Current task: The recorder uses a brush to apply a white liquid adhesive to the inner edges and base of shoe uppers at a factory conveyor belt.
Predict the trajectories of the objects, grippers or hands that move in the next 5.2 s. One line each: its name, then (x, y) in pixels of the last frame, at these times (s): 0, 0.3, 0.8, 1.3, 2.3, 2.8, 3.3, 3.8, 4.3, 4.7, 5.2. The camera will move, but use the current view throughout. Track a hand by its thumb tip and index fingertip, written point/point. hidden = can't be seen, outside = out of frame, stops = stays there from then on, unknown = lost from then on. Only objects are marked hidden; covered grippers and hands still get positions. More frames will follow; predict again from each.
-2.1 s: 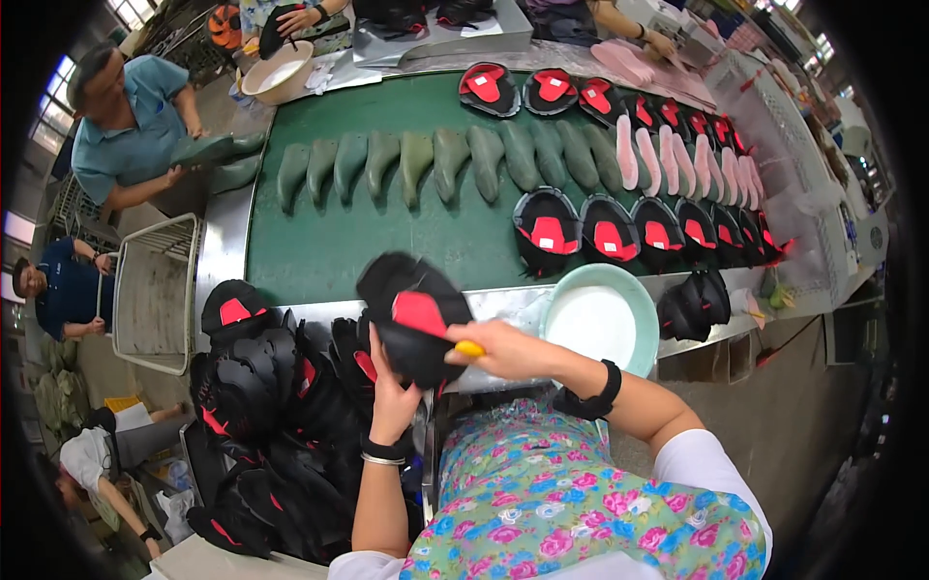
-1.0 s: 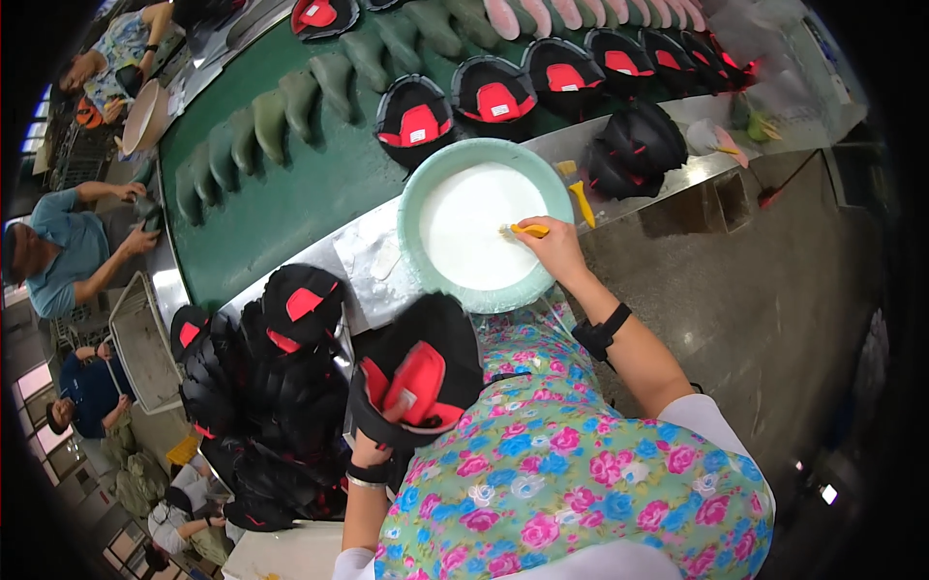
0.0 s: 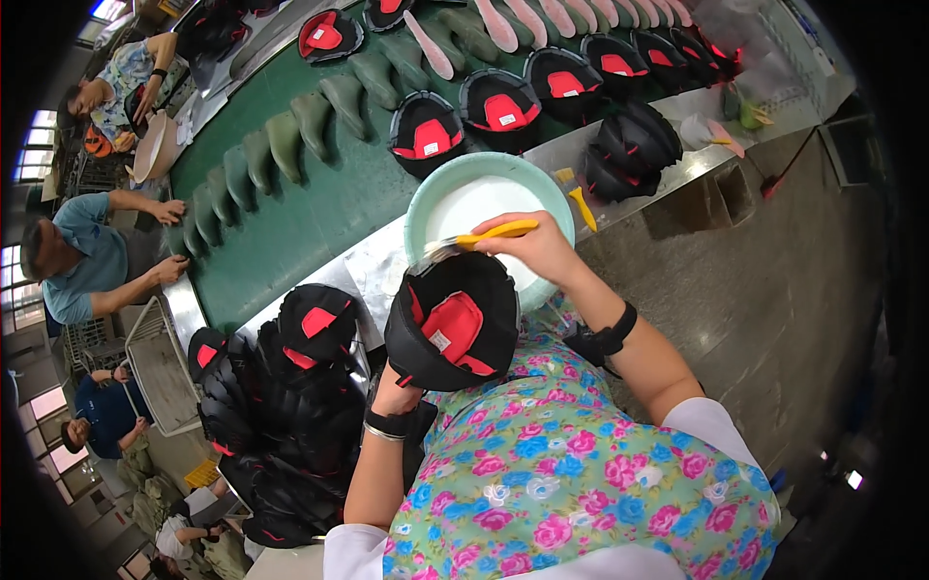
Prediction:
yellow-handled glue brush: (486, 235) (520, 250) (510, 267) (429, 277) (521, 219) (477, 244) (319, 339) (310, 362) (486, 253) (469, 250) (458, 256)
black shoe upper with red lining: (451, 322) (429, 305) (398, 285) (418, 342) (331, 248) (377, 172) stops
black shoe upper with red lining: (316, 320) (316, 320) (316, 320) (316, 320) (316, 320) (316, 320) (319, 324) (314, 323) (396, 389) (391, 353) (398, 334)
left hand: (430, 352)/(426, 318) (411, 333)/(399, 304) (388, 321)/(368, 293) (396, 340)/(395, 317) (323, 283)/(326, 265) (372, 247)/(362, 233) (310, 371)/(292, 360) (300, 375)/(263, 349) (370, 405)/(363, 380) (363, 375)/(361, 352) (368, 350)/(362, 327)
right hand: (484, 251)/(477, 238) (508, 250)/(518, 253) (504, 268)/(512, 270) (442, 290)/(423, 276) (523, 197)/(526, 212) (476, 218)/(481, 234) (326, 343)/(316, 331) (304, 382)/(293, 359) (478, 256)/(485, 252) (467, 260)/(469, 247) (456, 260)/(460, 253)

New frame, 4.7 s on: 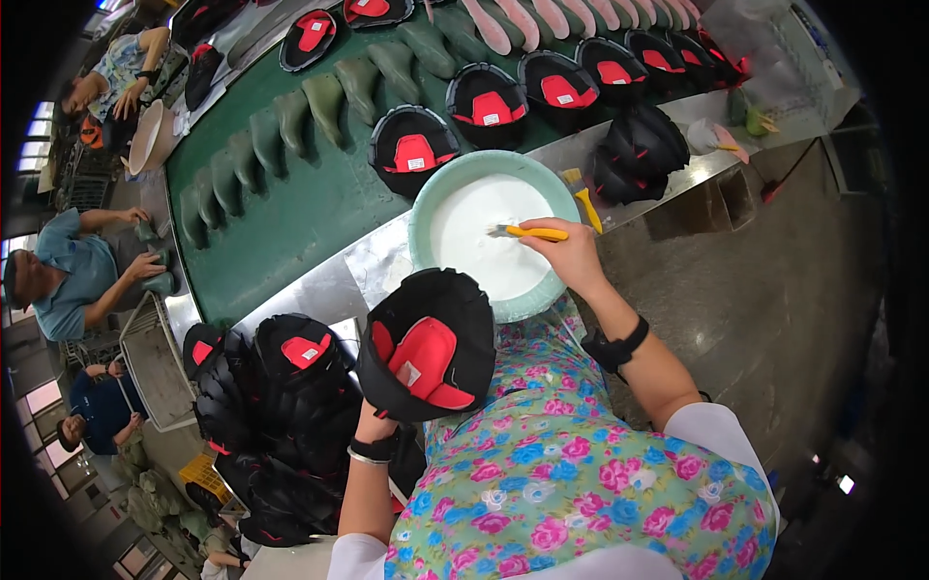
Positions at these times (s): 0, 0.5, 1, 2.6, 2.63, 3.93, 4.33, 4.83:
yellow-handled glue brush: (528, 232) (526, 236) (519, 329) (502, 245) (503, 245) hidden hidden hidden
black shoe upper with red lining: (427, 345) (443, 324) (413, 292) (307, 289) (303, 275) (336, 186) stops
black shoe upper with red lining: (298, 349) (298, 349) (298, 349) (298, 349) (298, 349) hidden hidden (231, 308)
left hand: (403, 370)/(398, 345) (414, 341)/(403, 315) (388, 324)/(379, 299) (298, 316)/(309, 294) (298, 302)/(307, 282) (272, 372)/(266, 366) (281, 375)/(270, 365) (368, 349)/(362, 327)
right hand: (526, 242)/(527, 229) (525, 240)/(526, 233) (508, 331)/(518, 328) (507, 218)/(511, 234) (507, 221)/(510, 237) (268, 349)/(274, 341) (279, 372)/(269, 359) (245, 370)/(244, 347)

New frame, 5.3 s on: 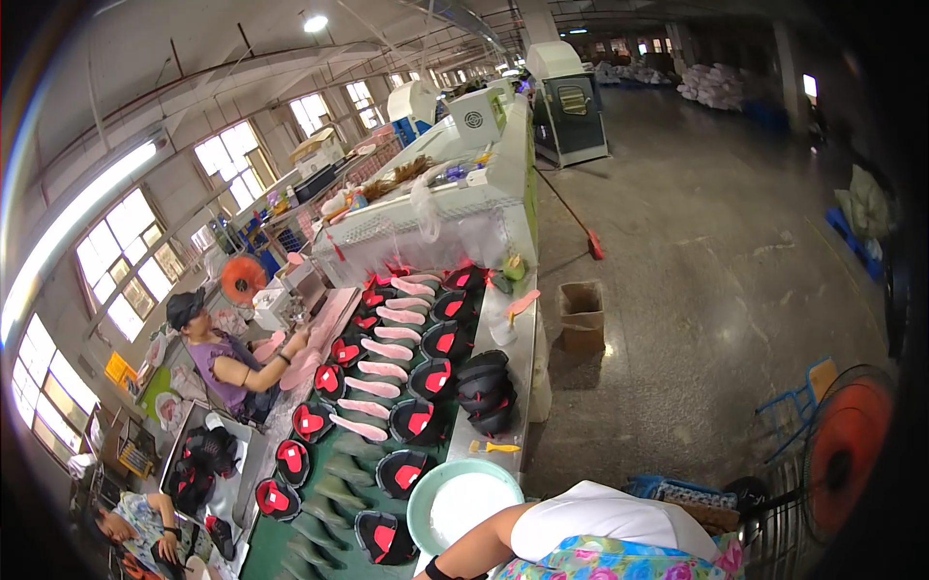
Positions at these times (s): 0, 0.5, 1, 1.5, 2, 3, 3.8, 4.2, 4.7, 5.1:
yellow-handled glue brush: hidden (432, 492) (478, 493) (465, 503) (461, 504) (406, 542) (434, 546) (439, 525) (436, 556) outside
black shoe upper with red lining: outside (483, 559) outside outside (461, 574) outside outside outside (372, 569) (372, 569)
left hand: (484, 549)/(470, 537) (494, 566)/(475, 554) outside outside outside outside outside outside outside outside
right hand: outside (416, 498)/(435, 497) (475, 497)/(476, 492) (466, 508)/(462, 504) (456, 507)/(461, 504) (408, 544)/(405, 542) (425, 545)/(438, 545) (430, 518)/(439, 522) (424, 546)/(434, 551) outside

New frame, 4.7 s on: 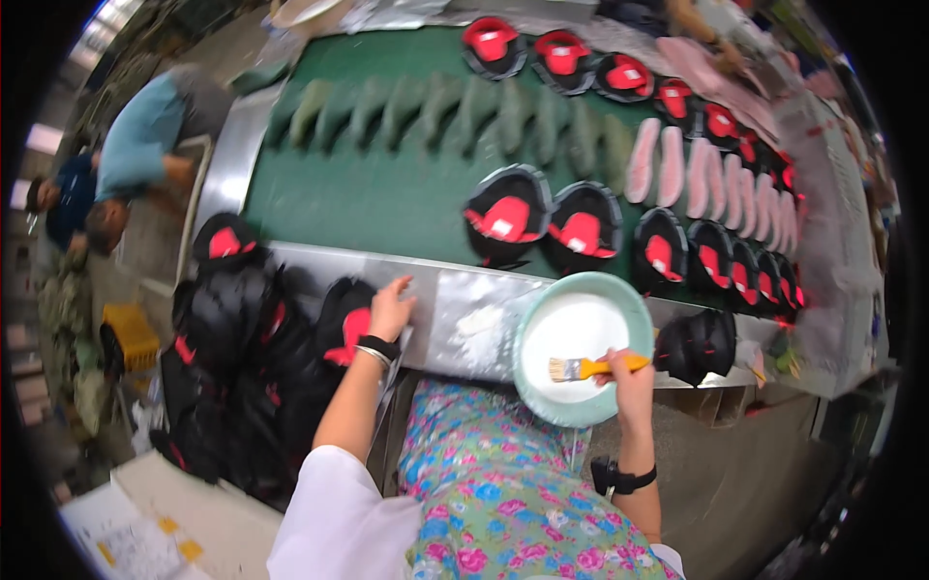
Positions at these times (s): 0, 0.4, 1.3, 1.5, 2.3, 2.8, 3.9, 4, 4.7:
yellow-handled glue brush: (597, 368) (447, 347) (598, 368) (592, 366) (603, 384) (563, 446) (514, 362) (520, 361) (572, 367)
black shoe upper with red lining: (350, 322) (367, 320) (421, 432) (412, 430) (491, 390) (472, 349) (471, 414) (471, 412) (424, 203)
left hand: (416, 301)/(410, 276) (354, 371)/(358, 358) (407, 437)/(409, 411) (390, 444)/(398, 423) (466, 417)/(475, 382) (452, 380)/(451, 343) (438, 403)/(450, 405) (437, 402)/(447, 407) (405, 225)/(414, 215)
right hand: (611, 351)/(602, 363) (437, 354)/(435, 338) (591, 353)/(591, 363) (589, 363)/(593, 364) (596, 390)/(597, 380) (562, 442)/(561, 444) (517, 364)/(515, 360) (523, 363)/(522, 361) (588, 356)/(580, 362)

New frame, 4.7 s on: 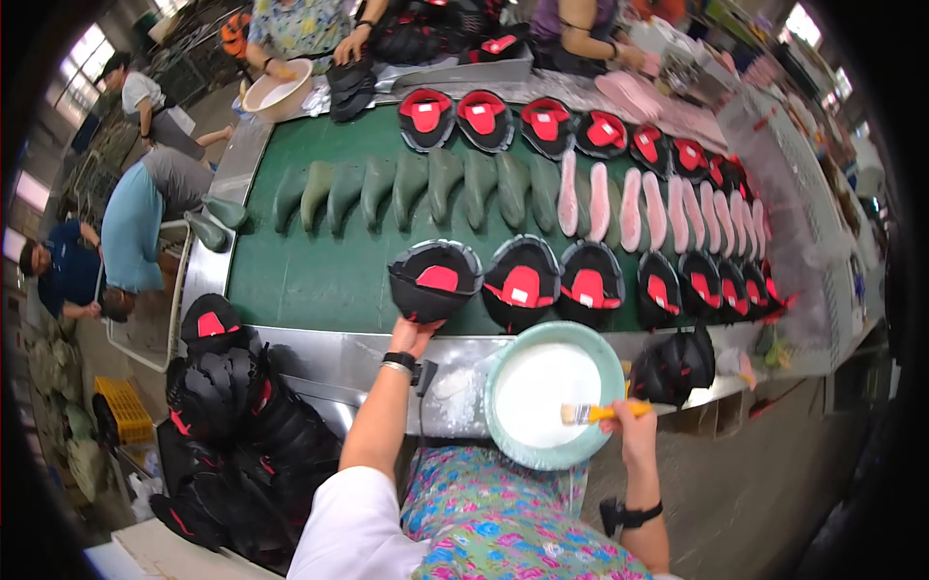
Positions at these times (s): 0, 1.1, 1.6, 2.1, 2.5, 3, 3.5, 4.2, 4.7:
yellow-handled glue brush: (604, 413) (543, 406) (526, 406) (415, 382) (365, 389) (386, 422) (564, 415) (541, 420) (542, 439)
black shoe upper with red lining: (434, 280) (465, 264) stops
stack of black and red shoe uppers: (213, 393) (187, 404) (200, 364) (356, 366) (320, 373) (305, 375) stops
black shoe upper with red lining: hidden hidden hidden hidden (339, 354) (348, 377) (422, 511) (449, 458) (454, 445)
left hand: (419, 303)/(425, 292) (197, 397)/(167, 376) (152, 374)/(135, 337) (333, 346)/(334, 326) (349, 405)/(311, 373) (364, 420)/(321, 360) (411, 526)/(427, 508) (423, 470)/(420, 442) (427, 456)/(426, 434)
right hand: (618, 401)/(610, 407) (535, 364)/(538, 390) (512, 366)/(515, 389) (401, 394)/(407, 388) (370, 401)/(366, 386) (368, 438)/(372, 413) (558, 401)/(563, 408) (538, 427)/(540, 414) (537, 438)/(545, 436)

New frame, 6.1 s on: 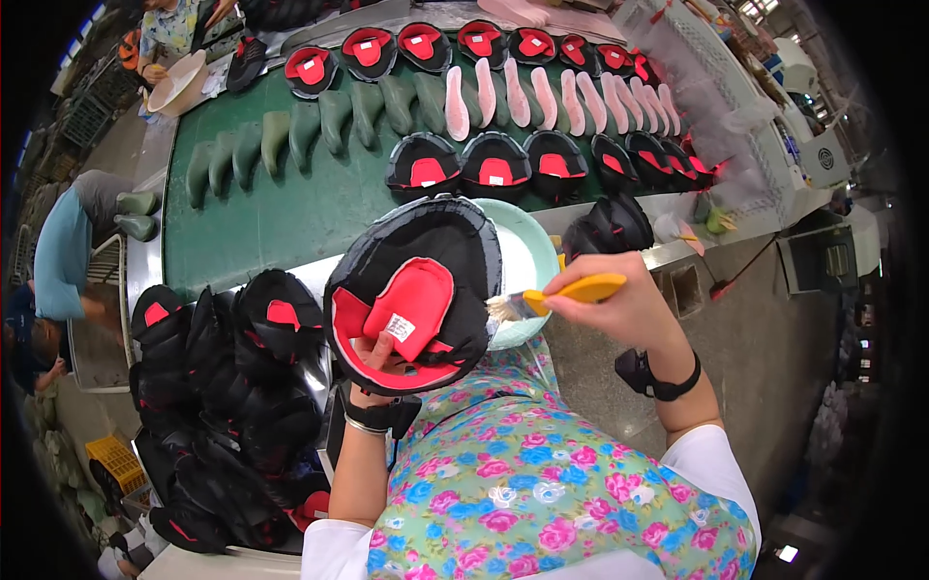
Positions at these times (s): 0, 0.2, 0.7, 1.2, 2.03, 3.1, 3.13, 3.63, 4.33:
yellow-handled glue brush: (555, 296) (538, 257) (468, 230) (500, 266) (491, 282) (468, 258) (459, 263) (379, 339) (371, 267)
black shoe upper with red lining: (414, 294) (412, 313) (409, 339) (363, 366) (399, 374) (346, 309) (344, 306) (344, 303) (332, 298)
left hand: (384, 334)/(383, 305) (379, 342)/(379, 312) (373, 355)/(378, 328) (349, 353)/(369, 346) (365, 360)/(375, 358) (320, 323)/(325, 306) (319, 322)/(324, 304) (326, 325)/(323, 299) (334, 333)/(294, 311)
right hand: (554, 305)/(555, 291) (539, 264)/(542, 253) (470, 243)/(464, 229) (494, 267)/(499, 265) (486, 283)/(490, 279) (445, 258)/(460, 257) (435, 270)/(447, 265) (388, 348)/(379, 333) (349, 280)/(359, 264)

